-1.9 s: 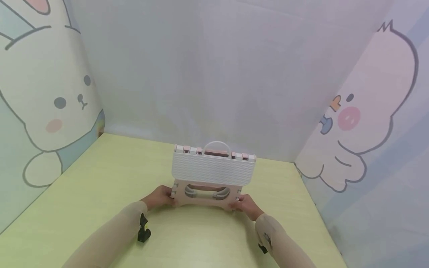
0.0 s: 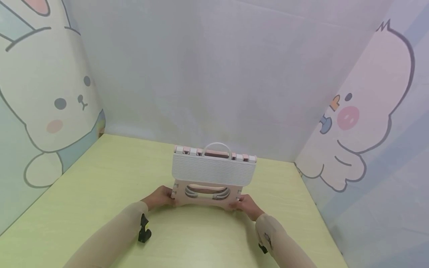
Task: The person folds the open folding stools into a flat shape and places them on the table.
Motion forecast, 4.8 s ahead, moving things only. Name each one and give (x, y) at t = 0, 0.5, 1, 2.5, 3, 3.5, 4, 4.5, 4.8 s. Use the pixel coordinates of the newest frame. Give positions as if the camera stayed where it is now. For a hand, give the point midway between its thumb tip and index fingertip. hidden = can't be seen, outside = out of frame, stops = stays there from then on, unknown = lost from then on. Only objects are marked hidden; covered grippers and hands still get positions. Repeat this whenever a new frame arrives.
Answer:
left hand: (176, 206) (176, 206) (176, 206) (172, 196) stops

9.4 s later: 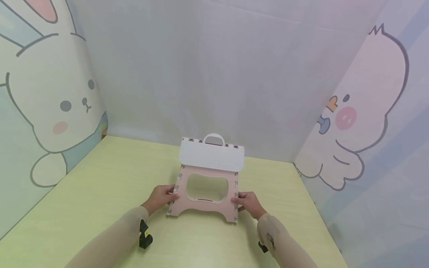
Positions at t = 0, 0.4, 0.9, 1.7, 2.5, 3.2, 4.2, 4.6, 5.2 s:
pink and white folding stool: (208, 178) (208, 180) (208, 183) (207, 185) (206, 189) (206, 191) (206, 194) stops
left hand: (176, 194) (176, 195) (176, 198) (176, 200) (176, 203) (176, 206) (175, 211) stops
right hand: (231, 201) (232, 202) (232, 205) (231, 207) (231, 209) (231, 211) (232, 214) stops

